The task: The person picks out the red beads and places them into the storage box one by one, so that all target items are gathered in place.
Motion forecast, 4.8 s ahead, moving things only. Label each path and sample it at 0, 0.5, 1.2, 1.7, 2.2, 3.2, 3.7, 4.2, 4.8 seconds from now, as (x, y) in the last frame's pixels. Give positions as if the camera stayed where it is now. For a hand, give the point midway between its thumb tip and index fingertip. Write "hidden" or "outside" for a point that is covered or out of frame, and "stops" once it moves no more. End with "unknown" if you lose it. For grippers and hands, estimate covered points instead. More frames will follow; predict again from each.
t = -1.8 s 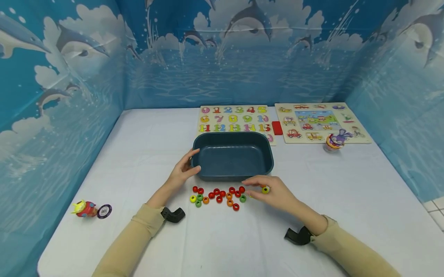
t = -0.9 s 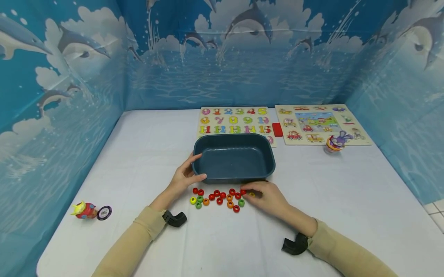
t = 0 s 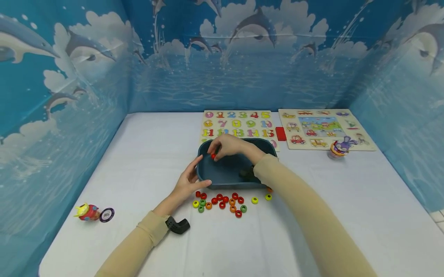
red bead: (241, 200) (241, 200) (241, 200) (240, 200) (241, 200) (219, 161) stops
right hand: (218, 157) (217, 159) (246, 202) (246, 201) (246, 201) (223, 160) (226, 155) (245, 216) (244, 217)

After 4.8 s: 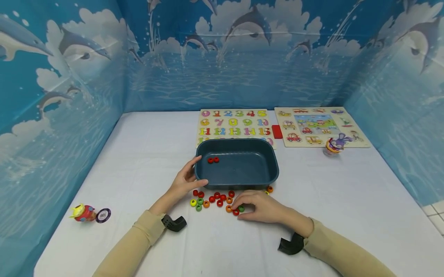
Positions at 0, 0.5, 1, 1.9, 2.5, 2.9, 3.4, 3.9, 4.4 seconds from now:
red bead: (236, 212) (238, 205) (225, 146) (223, 159) stops
red bead: (220, 203) (220, 203) (220, 203) (220, 203) (220, 203) (220, 203) (220, 204) (226, 182) (230, 149)
right hand: (242, 215) (244, 208) (232, 148) (227, 157) (233, 190) (226, 204) (225, 206) (231, 185) (235, 150)

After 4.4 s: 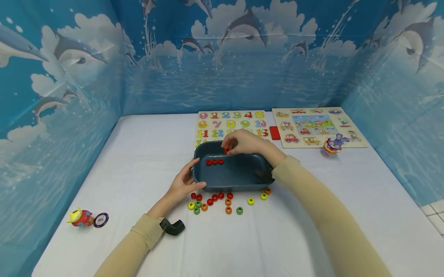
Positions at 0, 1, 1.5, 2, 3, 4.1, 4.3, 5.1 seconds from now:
red bead: (227, 151) (227, 161) stops
red bead: (230, 195) (230, 195) (230, 195) (232, 201) (232, 148) (232, 162) stops
right hand: (232, 152) (233, 157) (238, 202) (238, 202) (237, 150) (231, 168) (227, 195) (225, 205)

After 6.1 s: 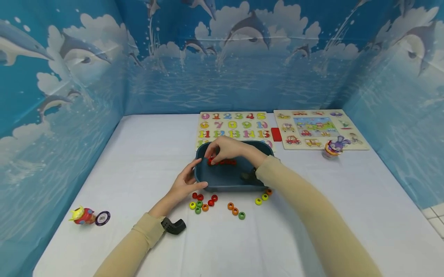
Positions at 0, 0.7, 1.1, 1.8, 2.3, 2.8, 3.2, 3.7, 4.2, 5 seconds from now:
red bead: (210, 160) (210, 170) stops
red bead: (214, 198) (214, 198) (214, 198) (215, 198) (216, 203) (218, 205) (226, 177) (218, 162) (218, 171) (217, 170)
right hand: (215, 160) (214, 170) (220, 165) (221, 202) (222, 204) (222, 206) (231, 180) (223, 162) (222, 169) (226, 201)

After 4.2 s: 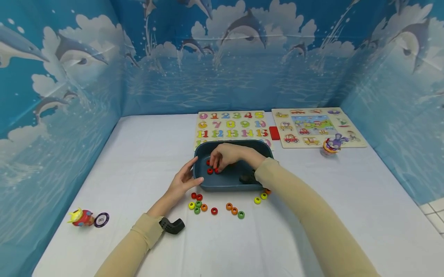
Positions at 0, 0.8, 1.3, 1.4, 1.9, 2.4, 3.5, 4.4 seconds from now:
red bead: (214, 211) (214, 211) (214, 211) (214, 211) (217, 215) (220, 155) (221, 170) (222, 170)
right hand: (221, 168) (224, 200) (218, 216) (219, 215) (220, 213) (224, 156) (226, 168) (204, 199)

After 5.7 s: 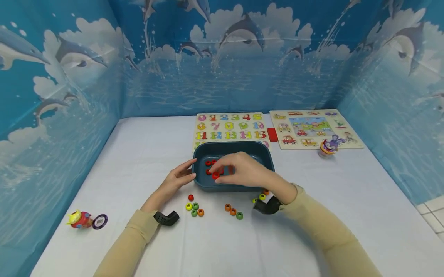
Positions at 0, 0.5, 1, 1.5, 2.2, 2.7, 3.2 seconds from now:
red bead: (216, 175) (227, 167) stops
red bead: (191, 198) (191, 198) (191, 198) (191, 198) (192, 200) (197, 202) (230, 162)
right hand: (220, 179) (231, 169) (229, 162) (196, 198) (196, 200) (201, 202) (232, 166)

